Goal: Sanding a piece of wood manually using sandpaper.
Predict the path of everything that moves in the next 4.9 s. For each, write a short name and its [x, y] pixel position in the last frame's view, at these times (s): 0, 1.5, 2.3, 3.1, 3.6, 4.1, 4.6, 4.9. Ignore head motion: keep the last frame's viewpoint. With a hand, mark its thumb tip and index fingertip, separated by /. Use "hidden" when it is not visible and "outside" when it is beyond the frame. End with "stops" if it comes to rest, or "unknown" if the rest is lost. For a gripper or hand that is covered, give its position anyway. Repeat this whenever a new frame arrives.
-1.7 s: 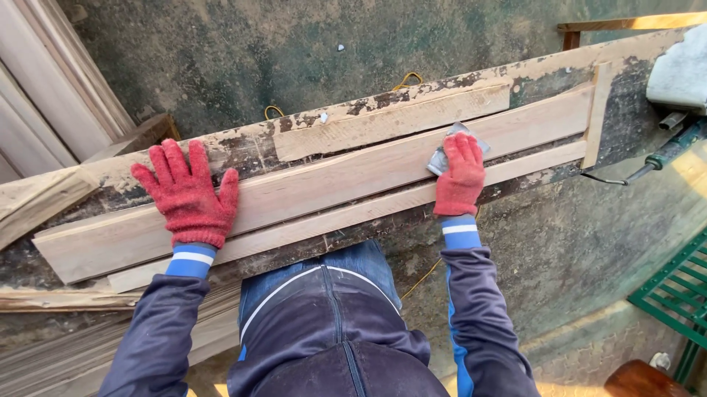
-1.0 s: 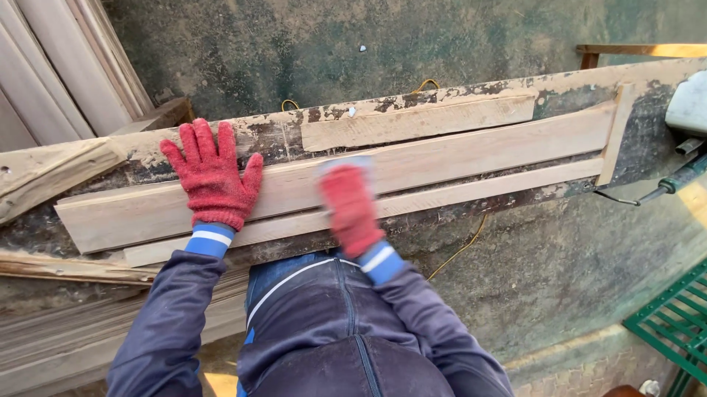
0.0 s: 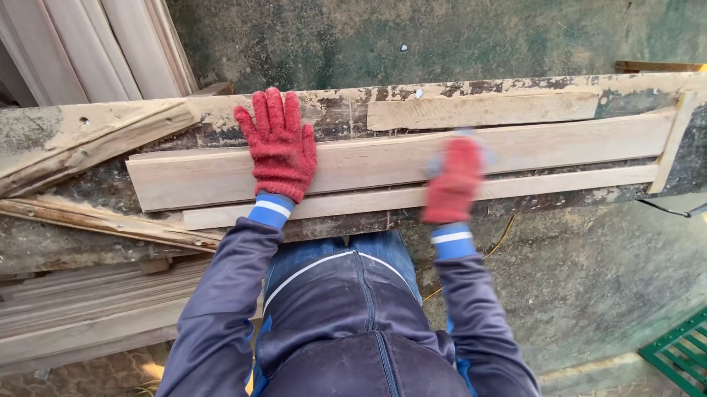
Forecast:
folded gray sandpaper: [460, 154] [439, 171] [559, 155] [485, 144] [506, 141] [527, 138] [582, 141] [467, 142]
long wide pale wooden plank: [403, 159] [382, 159] [407, 158] [403, 152] [414, 152] [413, 156] [407, 148] [417, 149]
left hand: [311, 127]/[292, 93] [244, 134]/[209, 106] [286, 121]/[250, 98] [373, 107]/[343, 80] [375, 105]/[343, 78] [376, 110]/[344, 84] [384, 108]/[350, 83] [383, 109]/[347, 83]
right hand: [439, 161]/[449, 143] [424, 185]/[405, 174] [536, 174]/[529, 156] [478, 179]/[461, 164] [491, 171]/[479, 155] [507, 164]/[493, 148] [558, 162]/[549, 136] [427, 178]/[440, 141]

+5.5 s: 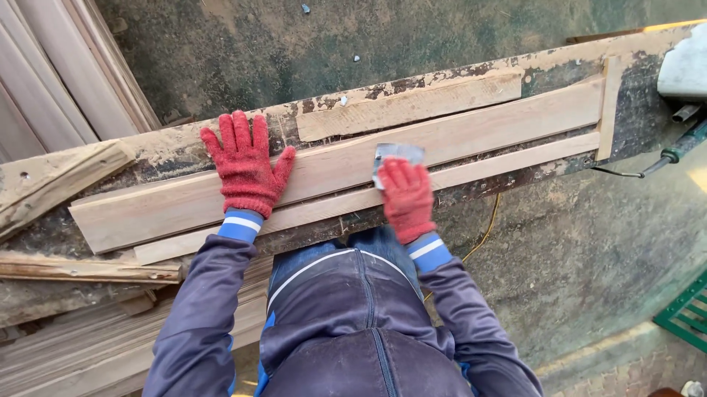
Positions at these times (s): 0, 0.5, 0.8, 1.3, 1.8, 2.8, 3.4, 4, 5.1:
folded gray sandpaper: [397, 163] [424, 161] [417, 171] [432, 164] [439, 155] [351, 174] [445, 144] [470, 139] [382, 157]
right hand: [384, 181]/[387, 166] [416, 173]/[415, 161] [415, 172]/[413, 163] [425, 173]/[422, 164] [430, 164]/[427, 155] [340, 186]/[341, 180] [433, 139]/[462, 132] [461, 128]/[493, 128] [378, 148]/[401, 152]

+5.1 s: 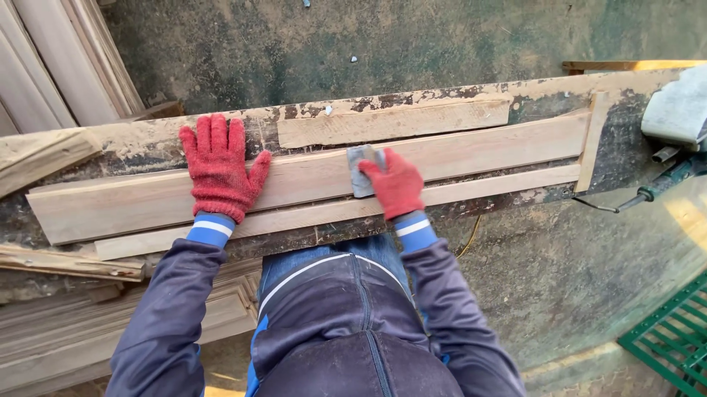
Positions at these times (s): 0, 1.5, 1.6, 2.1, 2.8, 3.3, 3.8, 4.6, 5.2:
folded gray sandpaper: [366, 170] [391, 178] [431, 172] [450, 169] [420, 154] [353, 172] [336, 182] [354, 181] [551, 146]
long wide pale wooden plank: [315, 178] [319, 173] [320, 173] [314, 174] [299, 181] [286, 180] [289, 180] [286, 176] [325, 178]
left hand: [268, 155]/[237, 123] [267, 154]/[236, 121] [268, 153]/[237, 120] [265, 155]/[234, 122] [255, 158]/[222, 122] [246, 157]/[218, 125] [237, 152]/[218, 123] [240, 150]/[222, 120] [257, 142]/[240, 123]
right hand: [362, 161]/[385, 166] [388, 172]/[409, 178] [423, 165]/[443, 169] [439, 164]/[468, 162] [401, 149]/[423, 146] [341, 170]/[364, 164] [323, 178]/[348, 171] [344, 180]/[366, 169] [536, 139]/[562, 149]

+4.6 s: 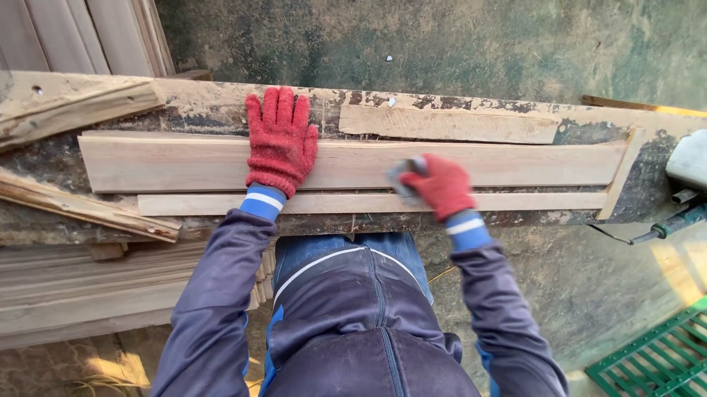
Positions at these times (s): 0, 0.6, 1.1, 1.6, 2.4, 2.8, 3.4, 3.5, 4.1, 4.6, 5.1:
folded gray sandpaper: [408, 180] [596, 177] [573, 167] [559, 181] [581, 181] [587, 184] [609, 165] [562, 164] [543, 172] [538, 177] [589, 177]
long wide pale wooden plank: [353, 164] [386, 172] [443, 169] [448, 170] [442, 165] stops
left hand: [315, 132]/[305, 100] [332, 127]/[331, 105] [500, 140]/[482, 111] stops
right hand: [400, 177]/[421, 170] [582, 168]/[606, 180] [567, 161]/[584, 160] [557, 173]/[568, 172] [574, 179]/[588, 173] [577, 181]/[592, 179] [592, 160]/[609, 158] [557, 159]/[575, 157] [546, 166]/[562, 167] [539, 172]/[557, 173] [587, 171]/[596, 174]

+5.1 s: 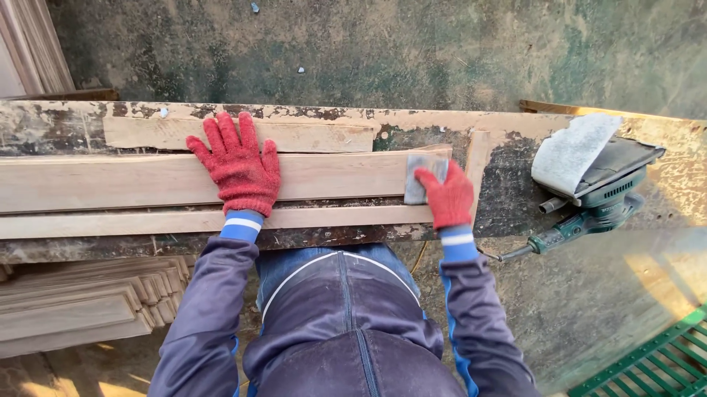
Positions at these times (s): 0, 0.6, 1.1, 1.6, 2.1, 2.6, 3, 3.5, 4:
folded gray sandpaper: [424, 178] [460, 148] [464, 162] [463, 174] [464, 148] [459, 169] [397, 180] [415, 178] [245, 164]
long wide pale wooden plank: [182, 180] [190, 179] [188, 180] [188, 178] [186, 180] [187, 178] [154, 175] [163, 191] [156, 179]
left hand: [273, 142]/[244, 113] [276, 142]/[246, 114] [277, 142]/[246, 115] [277, 140]/[247, 113] [278, 142]/[246, 116] [276, 141]/[244, 114] [170, 180]/[128, 169] [77, 225]/[58, 208] [57, 227]/[31, 197]
right hand: [417, 171]/[435, 173] [449, 140]/[471, 147] [455, 157]/[474, 157] [463, 164]/[470, 166] [455, 148]/[463, 157] [447, 166]/[456, 171] [398, 189]/[400, 171] [407, 179]/[423, 171] [238, 171]/[238, 175]

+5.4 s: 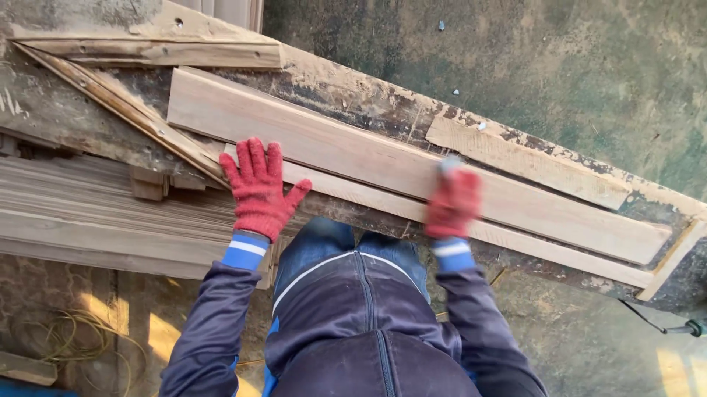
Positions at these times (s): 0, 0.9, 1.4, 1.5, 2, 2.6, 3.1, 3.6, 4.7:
folded gray sandpaper: [451, 168] [443, 165] [423, 166] [502, 188] [485, 191] [416, 158] [427, 186] [394, 153] [592, 217]
long wide pale wooden plank: [414, 171] [414, 171] [414, 171] [414, 171] [414, 171] [414, 171] [414, 171] [421, 166] [515, 180]
left hand: [313, 183]/[274, 143] [308, 181]/[281, 144] [317, 178]/[286, 137] [318, 174]/[283, 134] [343, 159]/[281, 133] [333, 159]/[280, 131] [235, 122]/[197, 103] [225, 111]/[191, 92] [515, 149]/[511, 113]
right hand: [447, 168]/[448, 173] [451, 169]/[452, 170] [430, 168]/[428, 173] [499, 190]/[499, 196] [498, 191]/[494, 193] [421, 162]/[426, 165] [431, 195]/[431, 186] [406, 154]/[409, 155] [606, 223]/[603, 221]

